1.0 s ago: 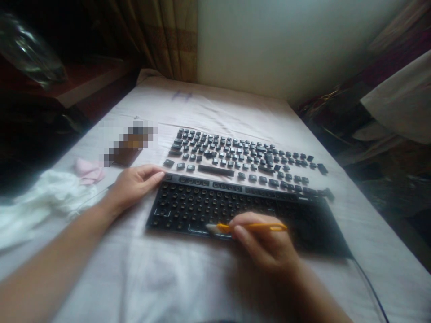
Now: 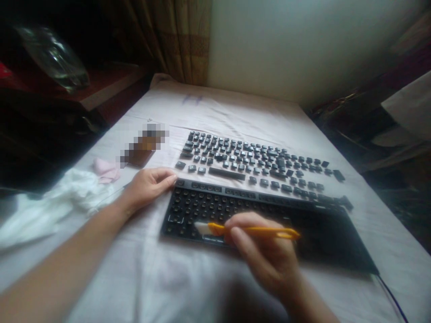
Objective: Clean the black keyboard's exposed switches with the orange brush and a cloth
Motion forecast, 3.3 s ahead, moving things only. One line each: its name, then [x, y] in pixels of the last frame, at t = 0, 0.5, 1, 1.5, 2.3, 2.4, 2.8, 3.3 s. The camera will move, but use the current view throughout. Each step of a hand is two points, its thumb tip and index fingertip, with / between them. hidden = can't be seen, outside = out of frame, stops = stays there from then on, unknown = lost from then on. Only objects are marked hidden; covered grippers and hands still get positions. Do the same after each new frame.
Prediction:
orange brush with white bristles: [246, 231] [225, 234] [225, 234] [225, 232] [211, 242] [214, 242] [211, 243] [205, 244]
right hand: [236, 231]/[228, 234] [216, 233]/[209, 239] [219, 234]/[211, 240] [220, 233]/[211, 237] [204, 245]/[195, 247] [206, 243]/[197, 246] [204, 243]/[196, 244] [199, 247]/[189, 247]

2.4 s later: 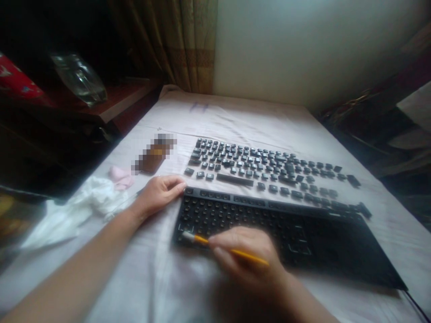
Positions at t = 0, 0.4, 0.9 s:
orange brush with white bristles: [225, 249] [222, 250] [216, 251]

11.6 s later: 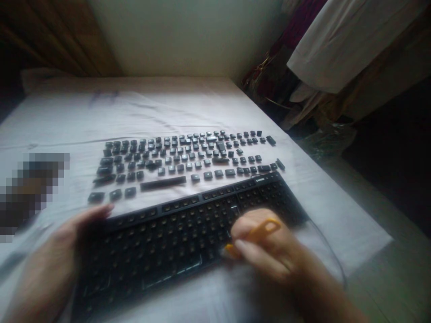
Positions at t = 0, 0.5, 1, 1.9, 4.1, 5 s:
orange brush with white bristles: [251, 237] [243, 244] [231, 249] [241, 243] [240, 201] [233, 197]
right hand: [241, 237]/[243, 253] [231, 247]/[234, 265] [221, 250]/[223, 264] [226, 248]/[229, 264] [231, 203]/[229, 212] [225, 198]/[224, 206]

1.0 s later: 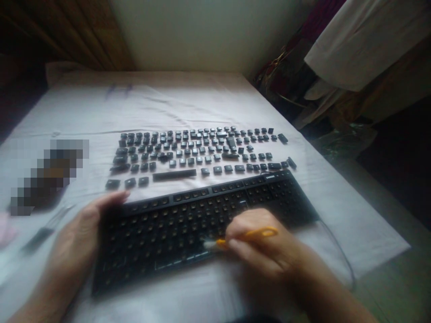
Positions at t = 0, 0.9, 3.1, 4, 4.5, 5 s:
orange brush with white bristles: [241, 239] [251, 233] [253, 193] [246, 189] [222, 206] [217, 205]
right hand: [232, 239]/[232, 252] [237, 237]/[239, 252] [244, 194]/[242, 203] [237, 190]/[235, 197] [219, 207]/[213, 214] [211, 208]/[206, 213]

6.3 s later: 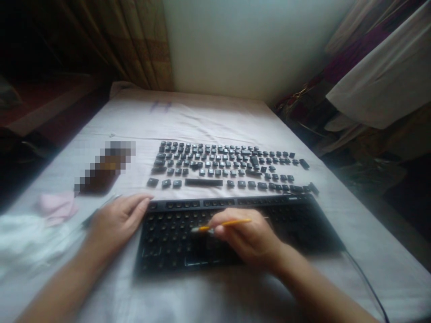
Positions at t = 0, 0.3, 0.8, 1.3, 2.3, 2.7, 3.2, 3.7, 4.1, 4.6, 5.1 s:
orange brush with white bristles: [222, 225] [239, 214] [220, 225] [229, 220] [216, 253] [229, 250] [201, 266] [200, 254] [186, 259] [194, 240] [188, 251]
right hand: [218, 227]/[210, 233] [234, 215]/[227, 222] [216, 226]/[205, 231] [223, 222]/[214, 228] [209, 254]/[203, 264] [224, 248]/[217, 261] [195, 271]/[189, 277] [194, 257]/[187, 265] [177, 264]/[172, 269] [188, 243]/[182, 251] [183, 251]/[179, 263]

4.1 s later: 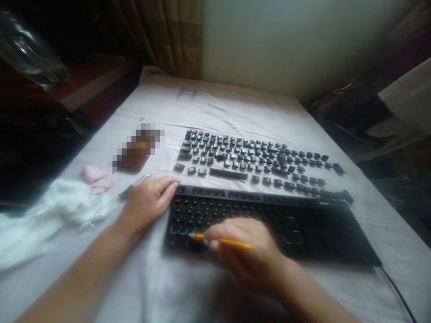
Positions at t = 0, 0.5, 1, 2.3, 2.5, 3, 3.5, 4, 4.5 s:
orange brush with white bristles: [220, 240] [228, 225] [223, 234] [196, 231] [202, 215] [204, 215] [215, 208] [259, 207] [222, 215]
right hand: [213, 243]/[206, 247] [223, 226]/[216, 233] [219, 233]/[213, 243] [191, 232]/[187, 249] [199, 208]/[193, 223] [199, 212]/[190, 222] [213, 202]/[204, 212] [247, 209]/[242, 210] [216, 216]/[208, 221]

